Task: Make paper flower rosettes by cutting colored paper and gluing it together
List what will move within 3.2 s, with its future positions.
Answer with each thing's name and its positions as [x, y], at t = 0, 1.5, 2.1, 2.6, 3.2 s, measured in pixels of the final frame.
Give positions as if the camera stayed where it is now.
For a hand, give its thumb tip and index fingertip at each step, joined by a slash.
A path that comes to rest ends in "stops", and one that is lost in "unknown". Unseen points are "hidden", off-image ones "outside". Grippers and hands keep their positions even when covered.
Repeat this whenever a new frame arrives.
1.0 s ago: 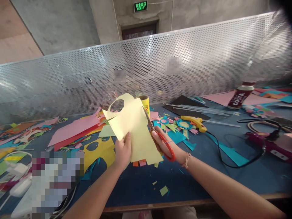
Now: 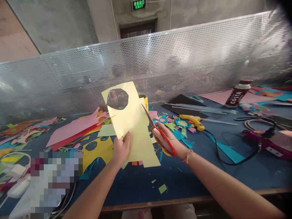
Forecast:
left hand: [130, 132]/[131, 130] [129, 129]/[128, 132] [126, 133]/[123, 134] [122, 120]/[115, 128] [123, 117]/[121, 123]

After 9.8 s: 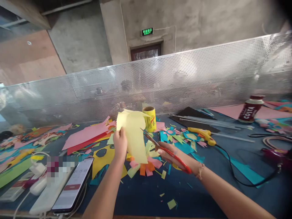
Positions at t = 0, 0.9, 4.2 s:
pale yellow paper sheet: [136, 128] [139, 143] [150, 147]
red-handled scissors: [165, 150] [170, 154] hidden
right hand: [157, 150]/[154, 149] [160, 158]/[166, 160] unknown

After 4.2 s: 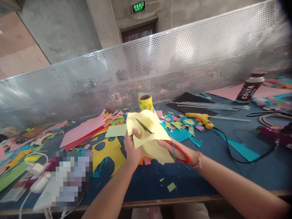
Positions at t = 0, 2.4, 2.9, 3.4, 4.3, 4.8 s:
pale yellow paper sheet: [148, 137] [142, 136] [116, 135] [95, 134] stops
red-handled scissors: hidden [170, 143] [167, 135] [158, 133] [151, 133] [158, 130]
pale yellow paper circle: hidden hidden [147, 141] [147, 141] [143, 144] [134, 126]
left hand: [136, 129]/[136, 127] [126, 122]/[129, 124] unknown

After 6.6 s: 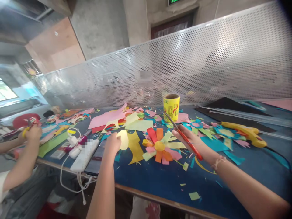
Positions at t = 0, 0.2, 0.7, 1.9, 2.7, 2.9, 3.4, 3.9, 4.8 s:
pale yellow paper circle: [123, 140] [126, 138] [158, 122] [161, 125] [161, 125] [160, 126] [158, 126] stops
left hand: [119, 136]/[120, 139] [123, 135]/[125, 136] [153, 119]/[154, 120] [158, 119]/[156, 123] stops
right hand: [172, 133]/[174, 133] [171, 133]/[173, 133] [172, 131]/[177, 130] [173, 131]/[172, 134] [173, 132]/[176, 135] [172, 133]/[178, 136] [171, 133]/[177, 136] [172, 134]/[175, 135] [171, 133]/[181, 138]

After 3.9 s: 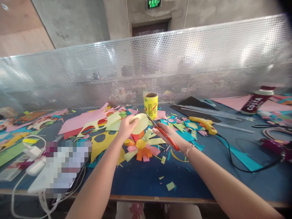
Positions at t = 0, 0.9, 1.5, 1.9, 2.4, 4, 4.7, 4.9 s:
pale yellow paper circle: [140, 123] [139, 124] [138, 123] [139, 124] [137, 124] [134, 114] [137, 116] [138, 117]
yellow hot glue gun: [205, 123] [205, 123] [205, 123] [205, 123] [205, 123] [211, 118] [189, 105] [186, 106]
left hand: [138, 118]/[138, 119] [138, 118]/[137, 120] [135, 116]/[135, 117] [137, 117]/[137, 118] [134, 117]/[134, 116] [131, 115]/[132, 116] [134, 118]/[134, 118] [135, 119]/[135, 119]
right hand: [151, 131]/[154, 132] [151, 131]/[159, 134] [151, 132]/[156, 135] [150, 132]/[157, 135] [162, 130]/[163, 128] [208, 121]/[212, 119] [180, 112]/[191, 110] [179, 113]/[189, 111]

